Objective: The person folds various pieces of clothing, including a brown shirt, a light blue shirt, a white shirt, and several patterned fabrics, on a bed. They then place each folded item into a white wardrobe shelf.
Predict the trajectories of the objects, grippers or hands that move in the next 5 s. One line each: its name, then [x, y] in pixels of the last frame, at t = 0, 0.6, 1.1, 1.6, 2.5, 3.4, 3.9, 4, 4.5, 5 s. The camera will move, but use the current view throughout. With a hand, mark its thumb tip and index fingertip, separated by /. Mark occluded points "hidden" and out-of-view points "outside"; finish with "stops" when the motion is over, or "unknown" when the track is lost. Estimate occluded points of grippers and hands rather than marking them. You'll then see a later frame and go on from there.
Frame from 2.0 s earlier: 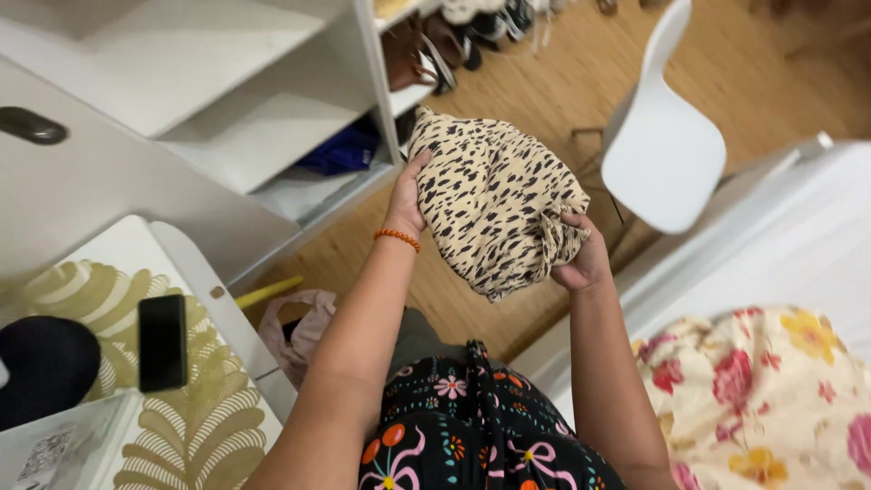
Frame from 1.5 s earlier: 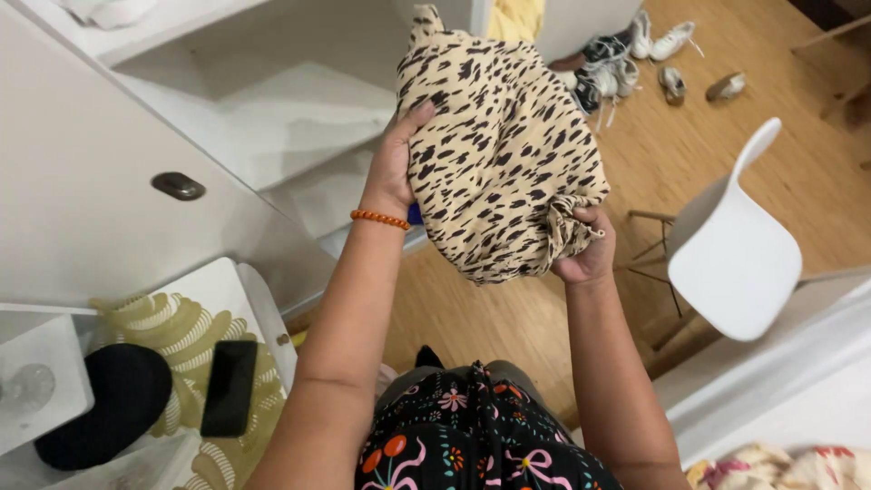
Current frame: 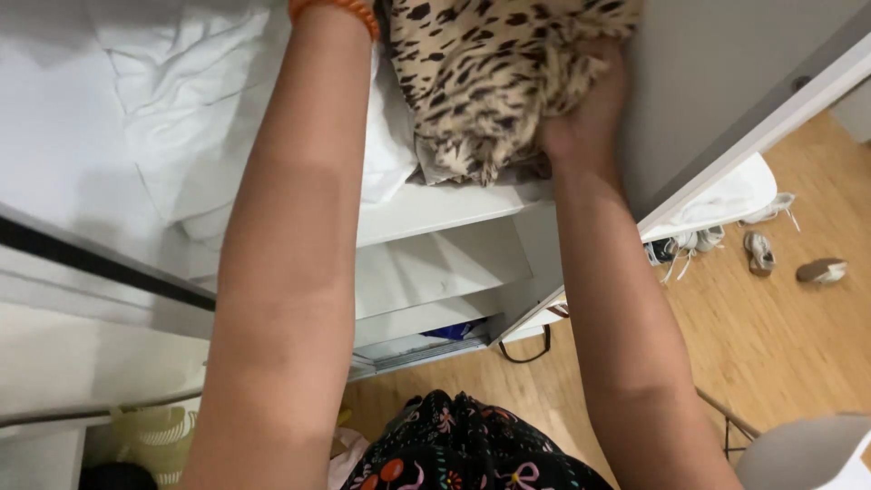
beige leopard-print fabric: [497, 75] [498, 68] [498, 54] [509, 73] [599, 189] hidden hidden hidden hidden hidden
right hand: [582, 52]/[561, 25] [560, 65]/[573, 36] [449, 86]/[528, 13] [489, 118]/[555, 56] outside outside outside outside outside outside

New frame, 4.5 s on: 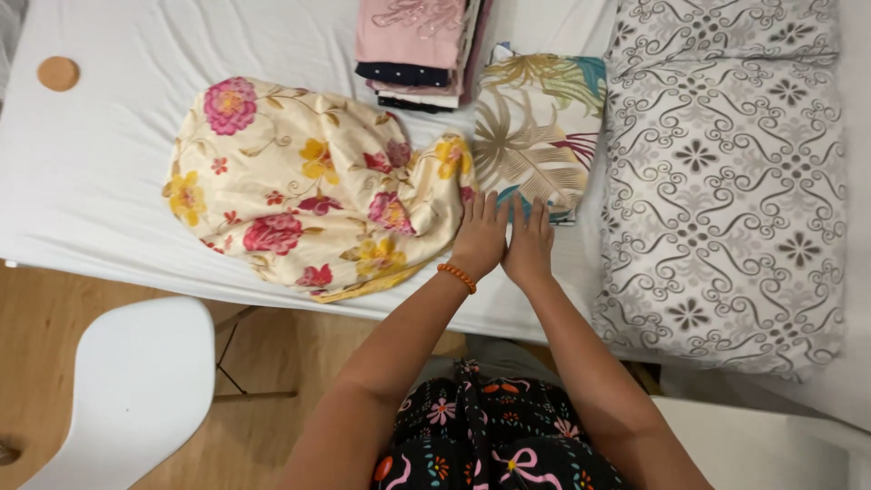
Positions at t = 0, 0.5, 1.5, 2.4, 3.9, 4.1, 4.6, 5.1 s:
palm-leaf print fabric: [539, 133] [539, 133] [540, 124] [547, 114] [566, 117] [570, 123] [533, 123] [329, 234]
left hand: [500, 234]/[501, 200] [507, 201]/[511, 171] [493, 165]/[489, 174] [548, 142]/[552, 146] [562, 133]/[570, 129] [545, 143]/[552, 144] [422, 153]/[468, 142] [206, 313]/[227, 276]
right hand: [502, 241]/[520, 195] [549, 189]/[573, 175] [584, 148]/[578, 152] [584, 126]/[573, 129] [630, 125]/[605, 112] [618, 127]/[610, 113] [591, 120]/[569, 94] [360, 248]/[319, 224]

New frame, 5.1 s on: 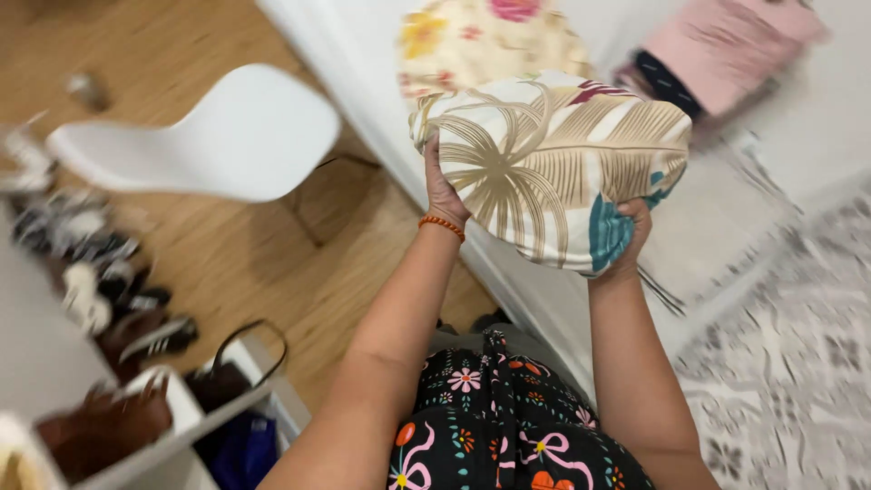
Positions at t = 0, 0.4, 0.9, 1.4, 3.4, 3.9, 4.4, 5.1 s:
palm-leaf print fabric: [551, 170] [320, 190] [171, 346] outside outside outside outside outside
left hand: [436, 135]/[469, 125] [211, 222]/[234, 197] [75, 460]/[83, 427] outside outside unknown
right hand: [622, 206]/[601, 158] [390, 177]/[361, 149] [230, 275]/[196, 273] [95, 418]/[83, 427] outside outside outside outside

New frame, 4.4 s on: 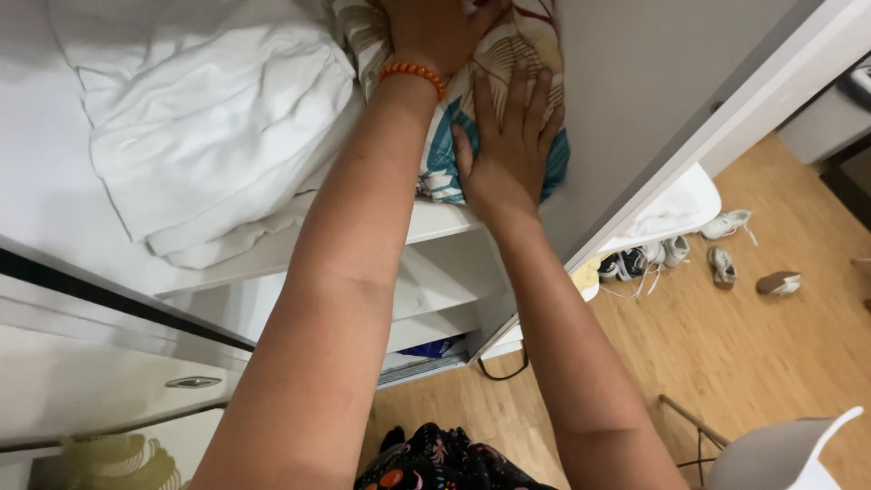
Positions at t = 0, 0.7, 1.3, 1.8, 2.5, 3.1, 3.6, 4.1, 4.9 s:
palm-leaf print fabric: [490, 88] [458, 81] [457, 123] [465, 159] hidden hidden hidden hidden hidden
left hand: [501, 0]/outside [454, 116]/[441, 68] [460, 187]/[437, 126] [513, 362]/[515, 319] outside outside outside outside outside
right hand: [456, 126]/[480, 72] [456, 129]/[472, 74] [443, 211]/[475, 139] [514, 368]/[545, 338] outside outside outside outside outside

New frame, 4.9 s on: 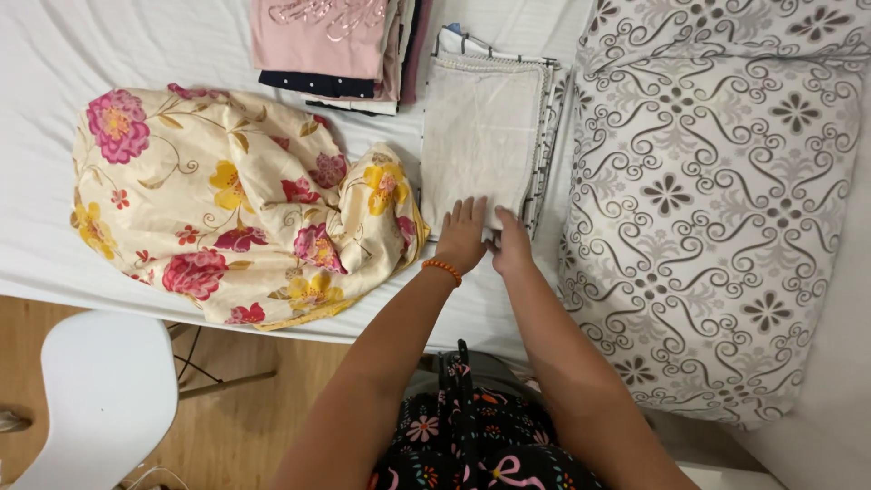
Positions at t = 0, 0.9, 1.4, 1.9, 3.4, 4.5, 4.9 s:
white lace-trimmed cloth: [480, 147] [493, 149] [379, 292] [196, 477] outside outside outside
left hand: [481, 243]/[483, 199] [416, 193]/[421, 186] [228, 324]/[293, 285] [194, 477]/[230, 434] outside unknown
right hand: [502, 209]/[499, 210] [524, 174]/[518, 150] [388, 293]/[357, 261] outside outside outside outside

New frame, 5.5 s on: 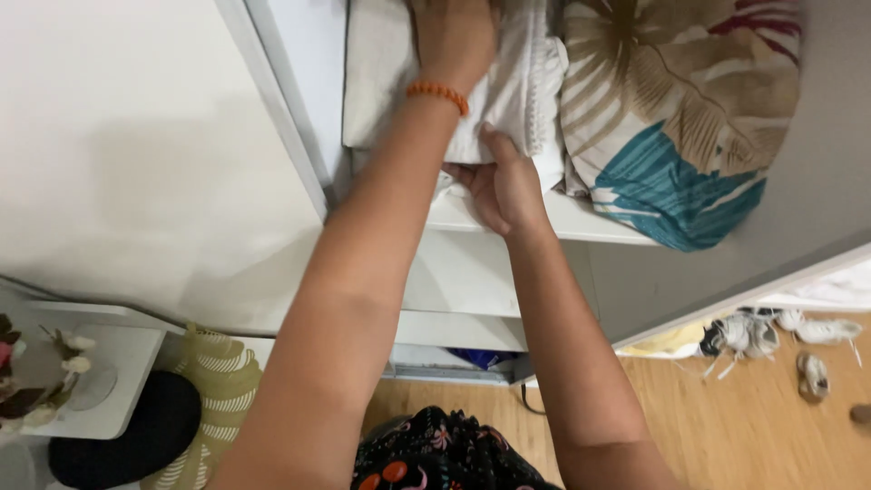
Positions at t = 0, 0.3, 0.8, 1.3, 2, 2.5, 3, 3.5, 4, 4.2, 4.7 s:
white lace-trimmed cloth: [456, 75] [444, 55] [439, 52] [439, 52] hidden hidden hidden hidden hidden hidden hidden
right hand: [489, 128]/[463, 116] [509, 164]/[563, 122] [455, 152]/[463, 106] [542, 286]/[560, 250] outside outside unknown

